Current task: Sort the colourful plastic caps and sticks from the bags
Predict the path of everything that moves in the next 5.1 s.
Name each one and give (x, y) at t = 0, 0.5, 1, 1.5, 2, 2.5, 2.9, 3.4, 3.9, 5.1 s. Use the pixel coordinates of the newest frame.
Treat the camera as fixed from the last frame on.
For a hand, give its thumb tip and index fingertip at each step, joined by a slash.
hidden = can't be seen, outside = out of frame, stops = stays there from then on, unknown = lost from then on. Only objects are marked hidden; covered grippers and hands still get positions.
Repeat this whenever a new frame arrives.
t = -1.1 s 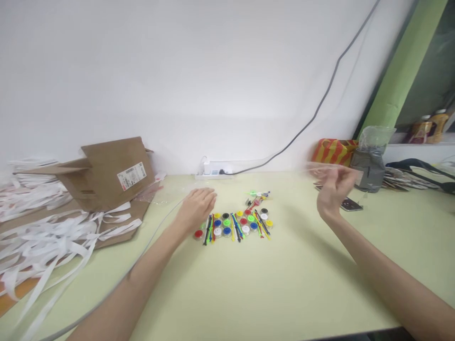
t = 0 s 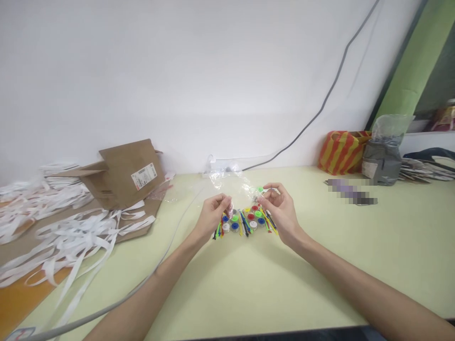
clear plastic bag: (232, 186) (212, 191) (206, 193) (212, 191) (196, 188) stops
left hand: (233, 198)/(231, 211) (211, 195)/(207, 205) (202, 196)/(199, 196) (202, 200)/(204, 194) (205, 202)/(206, 196) (210, 203)/(212, 190) (234, 211)/(241, 193) (238, 213)/(248, 196) (240, 214)/(251, 198) (239, 209)/(246, 197)
right hand: (258, 199)/(264, 190) (270, 197)/(273, 185) (271, 200)/(268, 189) (270, 200)/(264, 191) (282, 195)/(270, 185) (271, 196)/(267, 196) (268, 198)/(264, 196) (267, 197)/(262, 195) (267, 197)/(267, 199) (277, 183)/(274, 184)

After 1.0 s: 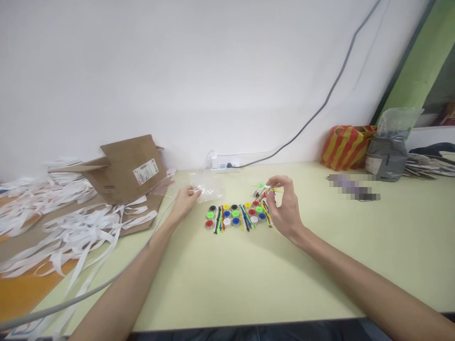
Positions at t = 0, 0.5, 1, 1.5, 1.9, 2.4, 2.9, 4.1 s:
clear plastic bag: (207, 188) (213, 186) (198, 183) stops
left hand: (203, 191)/(200, 191) (203, 195)/(205, 189) (206, 197)/(207, 191) (212, 198)/(213, 185) (235, 206)/(242, 188) (239, 208)/(249, 191) (241, 209)/(252, 193) (240, 204)/(247, 192)
right hand: (273, 195)/(270, 184) (271, 195)/(265, 186) (283, 191)/(271, 180) (272, 191)/(268, 192) (269, 193)/(265, 192) (268, 193)/(263, 191) (268, 193)/(268, 194) (278, 178)/(276, 179)

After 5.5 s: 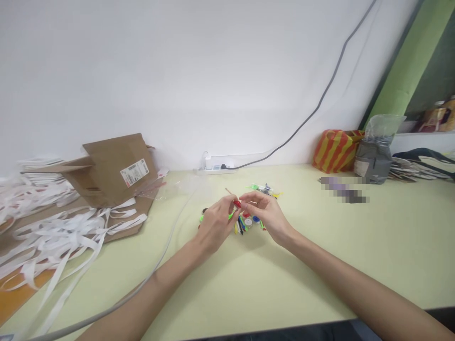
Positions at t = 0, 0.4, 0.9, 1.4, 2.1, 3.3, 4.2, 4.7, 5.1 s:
red plastic stick: (232, 195) (241, 196) (250, 196) (250, 200) (272, 196) (287, 208) (279, 198) (286, 205) (284, 207)
red plastic cap: (237, 203) (241, 207) (240, 207) (239, 207) (277, 195) (273, 201) stops
left hand: (239, 210)/(238, 203) (242, 213)/(240, 205) (234, 209)/(235, 214) (240, 213)/(243, 200) (231, 209)/(236, 187) (231, 211)/(239, 193) (229, 208)/(237, 201) stops
right hand: (241, 205)/(238, 201) (243, 207)/(242, 207) (250, 204)/(253, 205) (241, 203)/(244, 212) (274, 196)/(272, 199) (287, 204)/(291, 207) (294, 205)/(288, 204) (291, 206)/(288, 209) (291, 210)/(288, 213)

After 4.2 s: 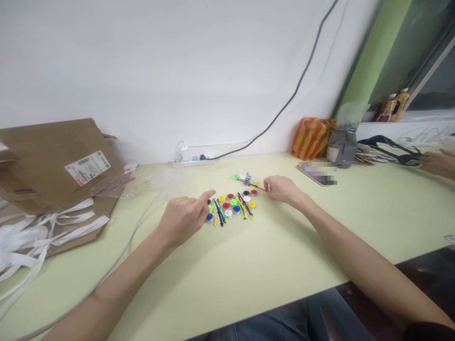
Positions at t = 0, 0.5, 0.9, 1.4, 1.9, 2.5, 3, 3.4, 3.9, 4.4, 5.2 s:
red plastic stick: (259, 188) (265, 195) stops
yellow plastic stick: (254, 184) (254, 184) (254, 184) (254, 183) (265, 169) (220, 197) (223, 201) (225, 197) (272, 191) (267, 192) (270, 195)
yellow plastic cap: hidden hidden hidden hidden hidden (220, 203) (221, 204) (224, 212) (215, 207) stops
left hand: (204, 203)/(214, 195) (202, 204)/(212, 196) (201, 203)/(212, 196) (202, 203)/(212, 196) (203, 203)/(214, 196) (222, 208)/(220, 202) (221, 210)/(221, 209) (226, 217)/(226, 219) (216, 209)/(216, 209) (216, 210)/(215, 208) (220, 212)/(219, 208)
right hand: (273, 194)/(268, 193) (270, 195)/(268, 198) (270, 199)/(267, 202) (260, 185)/(254, 180) (265, 173)/(262, 173) (221, 198)/(227, 200) (222, 209)/(221, 213) (227, 203)/(233, 213) (263, 181)/(267, 189) (267, 188)/(273, 193) (269, 195)/(269, 197)

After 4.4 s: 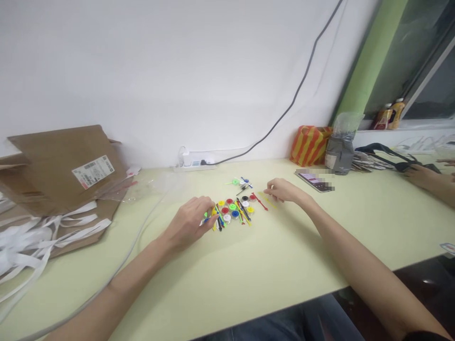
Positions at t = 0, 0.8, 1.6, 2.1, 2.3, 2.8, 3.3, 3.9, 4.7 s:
yellow plastic cap: (214, 211) (217, 212) (220, 216) (235, 198) (253, 196) (254, 198) (255, 203) stops
black plastic stick: (242, 190) (242, 190) (242, 190) (242, 190) (242, 190) (242, 190) (242, 190) (229, 179) (220, 208)
black plastic cap: hidden hidden hidden hidden hidden hidden hidden (230, 177) (219, 217)
left hand: (215, 214)/(214, 212) (219, 216)/(218, 213) (224, 220)/(218, 215) (219, 213)/(220, 192) (208, 205)/(216, 188) (209, 207)/(221, 192) (208, 208)/(220, 193) (208, 206)/(214, 189) (222, 215)/(217, 218)
right hand: (266, 194)/(271, 198) (268, 201)/(268, 203) (221, 211)/(218, 214) (237, 197)/(237, 199) (258, 194)/(256, 197) (259, 202)/(256, 205) (257, 189)/(254, 193) (231, 178)/(229, 178) (222, 217)/(221, 216)

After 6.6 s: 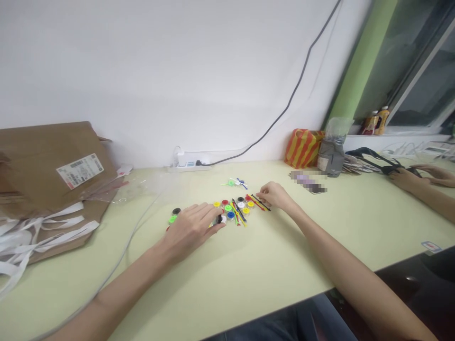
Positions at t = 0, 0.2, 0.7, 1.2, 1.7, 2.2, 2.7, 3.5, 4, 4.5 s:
black plastic cap: (219, 219) (218, 217) (220, 222) (254, 200) (256, 208) (254, 209) (255, 210) hidden hidden hidden
green plastic cap with stick: (231, 183) (231, 183) (231, 183) (231, 183) (231, 183) (231, 183) (231, 183) (203, 185) (208, 201) (211, 214)
left hand: (223, 223)/(223, 215) (225, 223)/(219, 215) (229, 228)/(220, 221) (212, 216)/(219, 210) (210, 217)/(220, 215) (210, 216)/(220, 214) (210, 216)/(221, 212) (201, 204)/(200, 195) (211, 209)/(211, 201) (215, 217)/(212, 221)
right hand: (257, 193)/(261, 200) (242, 193)/(242, 198) (222, 220)/(221, 218) (256, 199)/(253, 203) (262, 209)/(259, 212) (261, 213)/(261, 210) (253, 201)/(252, 201) (207, 188)/(207, 187) (211, 202)/(215, 185) (213, 214)/(219, 212)

